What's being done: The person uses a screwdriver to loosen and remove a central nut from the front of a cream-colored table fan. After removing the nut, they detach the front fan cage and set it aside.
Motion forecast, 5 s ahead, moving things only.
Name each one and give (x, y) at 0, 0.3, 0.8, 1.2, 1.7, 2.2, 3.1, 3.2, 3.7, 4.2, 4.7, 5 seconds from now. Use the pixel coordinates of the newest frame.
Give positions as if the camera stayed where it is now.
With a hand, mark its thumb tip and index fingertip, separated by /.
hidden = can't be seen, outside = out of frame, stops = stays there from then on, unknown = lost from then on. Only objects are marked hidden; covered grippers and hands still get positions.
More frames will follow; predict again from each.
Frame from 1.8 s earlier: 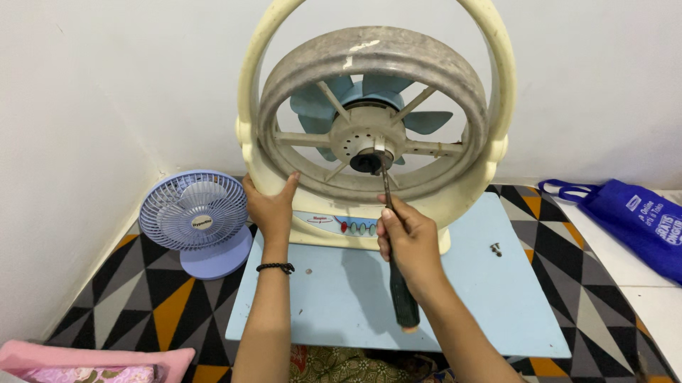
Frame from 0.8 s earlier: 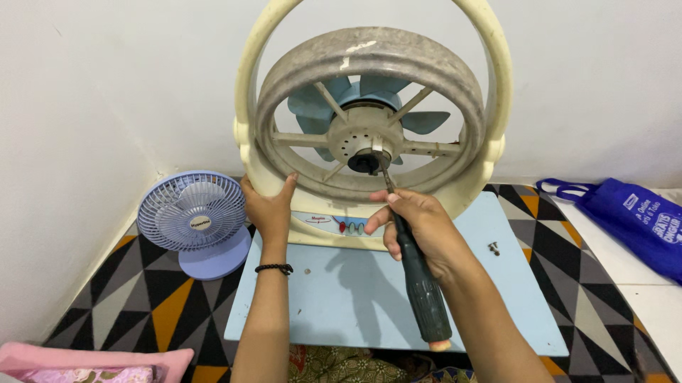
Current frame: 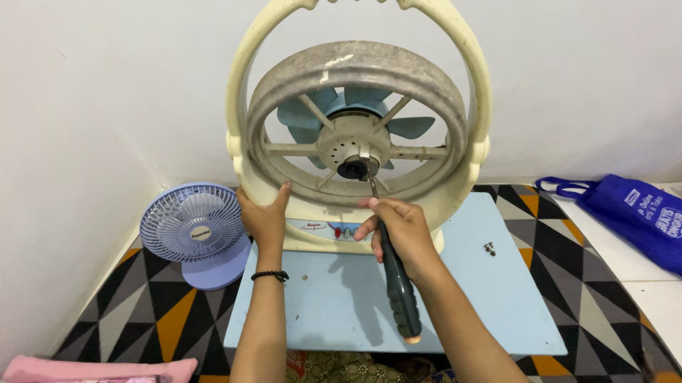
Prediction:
screwdriver with dark green handle: (392, 266) (379, 264) (388, 264) (386, 264) (382, 259) (380, 259) (388, 252) (380, 250) (398, 242) stops
left hand: (289, 184)/(251, 182) (289, 186)/(250, 183) (288, 186)/(251, 182) (288, 185)/(251, 182) (288, 186)/(252, 182) (286, 189)/(230, 185) (391, 298)/(382, 272) (385, 293)/(378, 270) (358, 272)/(355, 260) (316, 232)/(310, 224) (333, 226)/(321, 206) (331, 230)/(319, 212)
right hand: (377, 200)/(359, 204) (376, 198)/(355, 211) (372, 204)/(366, 217) (366, 203)/(371, 209) (373, 196)/(355, 204) (372, 207)/(355, 211) (391, 208)/(379, 206) (385, 223)/(375, 220) (394, 257)/(389, 249) (392, 258)/(387, 252) stops

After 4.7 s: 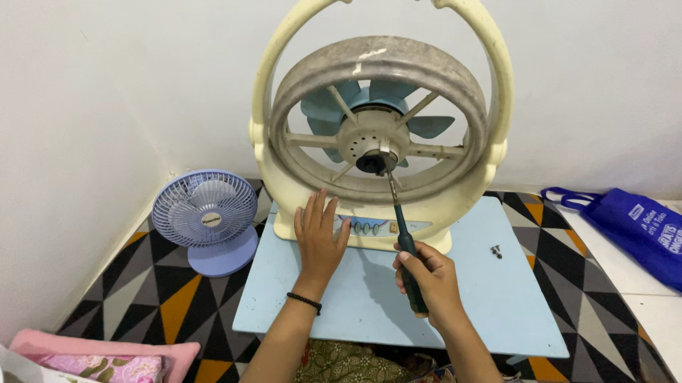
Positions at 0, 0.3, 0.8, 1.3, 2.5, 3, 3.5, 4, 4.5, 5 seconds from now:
left hand: (346, 222)/(335, 201) (344, 225)/(333, 207) (342, 227)/(334, 210) (342, 228)/(335, 216) stops

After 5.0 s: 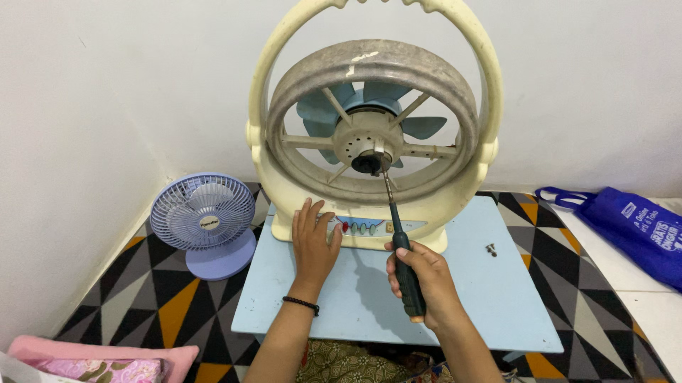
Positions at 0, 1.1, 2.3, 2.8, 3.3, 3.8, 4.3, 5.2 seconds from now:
left hand: (337, 227)/(333, 216) (395, 178)/(403, 188) (394, 178)/(393, 176) (394, 175)/(397, 175) (394, 173)/(396, 171) stops
right hand: (399, 251)/(387, 250) (418, 237)/(390, 241) (417, 240)/(382, 243) (408, 240)/(383, 242) (426, 237)/(386, 234) (410, 235)/(387, 230) (403, 239)/(390, 231) (406, 231)/(387, 227)

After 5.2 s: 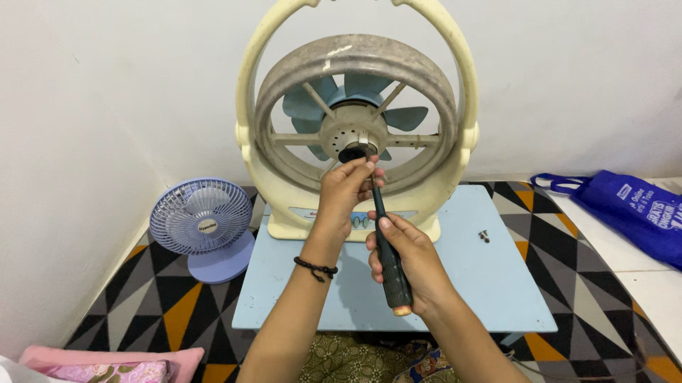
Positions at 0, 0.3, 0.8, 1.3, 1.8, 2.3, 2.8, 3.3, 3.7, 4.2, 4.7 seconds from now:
screwdriver with dark green handle: (384, 231) (385, 232) (392, 228) (388, 228) (389, 229) (388, 229) (392, 227) (391, 228) (398, 226) (393, 227) (385, 231)
left hand: (370, 164)/(377, 159) (365, 164)/(363, 142) (357, 167)/(365, 141) (357, 167)/(364, 141) (355, 169)/(363, 141) (355, 167)/(362, 141) (355, 165)/(362, 142) (355, 164)/(362, 142) (356, 161)/(362, 141) (377, 162)/(366, 146) (368, 156)/(364, 144)
right hand: (384, 219)/(368, 217) (397, 219)/(369, 218) (397, 214)/(379, 214) (379, 229)/(381, 211) (396, 210)/(372, 223) (387, 209)/(372, 225) (382, 216)/(391, 226) (391, 206)/(376, 218) (386, 208)/(392, 225) (378, 214)/(396, 223) (394, 217)/(365, 217)

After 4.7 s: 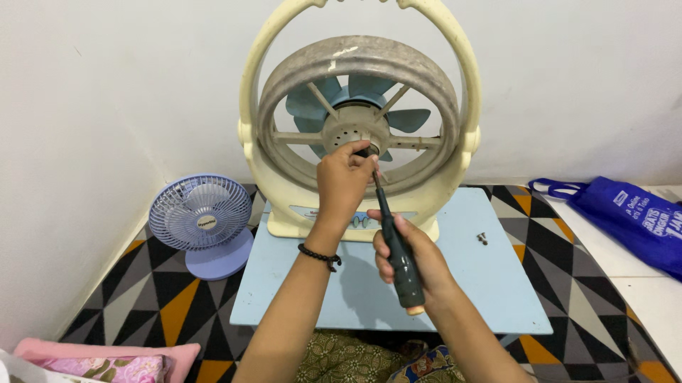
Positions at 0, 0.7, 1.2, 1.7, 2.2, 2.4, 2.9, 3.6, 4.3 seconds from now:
screwdriver with dark green handle: (391, 231) (397, 226) (401, 226) (403, 224) (405, 226) (408, 224) (405, 227) stops
right hand: (401, 217)/(371, 216) (395, 211)/(380, 213) (411, 212)/(381, 212) (395, 220)/(392, 202) (407, 213)/(387, 207) (419, 209)/(387, 207) (411, 209)/(383, 210) (404, 215)/(383, 212) (392, 221)/(394, 213)

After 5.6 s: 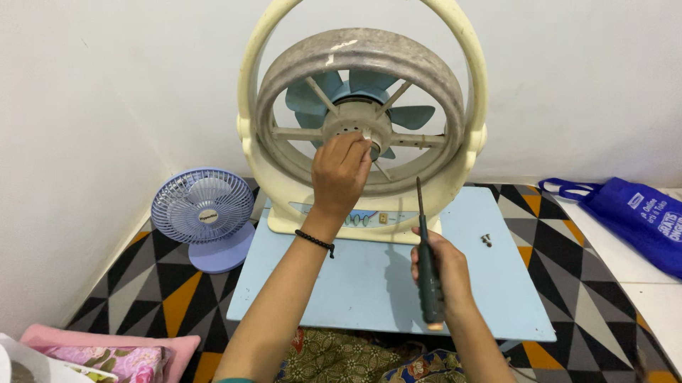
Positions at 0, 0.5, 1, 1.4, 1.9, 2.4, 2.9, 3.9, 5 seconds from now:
screwdriver with dark green handle: (425, 253) (397, 233) (395, 231) (397, 230) (397, 231) (393, 233) stops
left hand: (369, 152)/(368, 143) (365, 158)/(369, 142) (366, 158)/(369, 143) (368, 156)/(369, 141) (369, 157)/(370, 141) (362, 155)/(370, 142) (369, 164)/(365, 168) (379, 164)/(387, 170) (391, 196)/(390, 185)
right hand: (434, 239)/(414, 233) (392, 231)/(393, 205) (389, 230)/(391, 205) (389, 230)/(392, 205) (390, 229)/(392, 204) (390, 219)/(383, 202) (378, 209)/(368, 212) (384, 223)/(371, 219) (390, 230)/(371, 234)

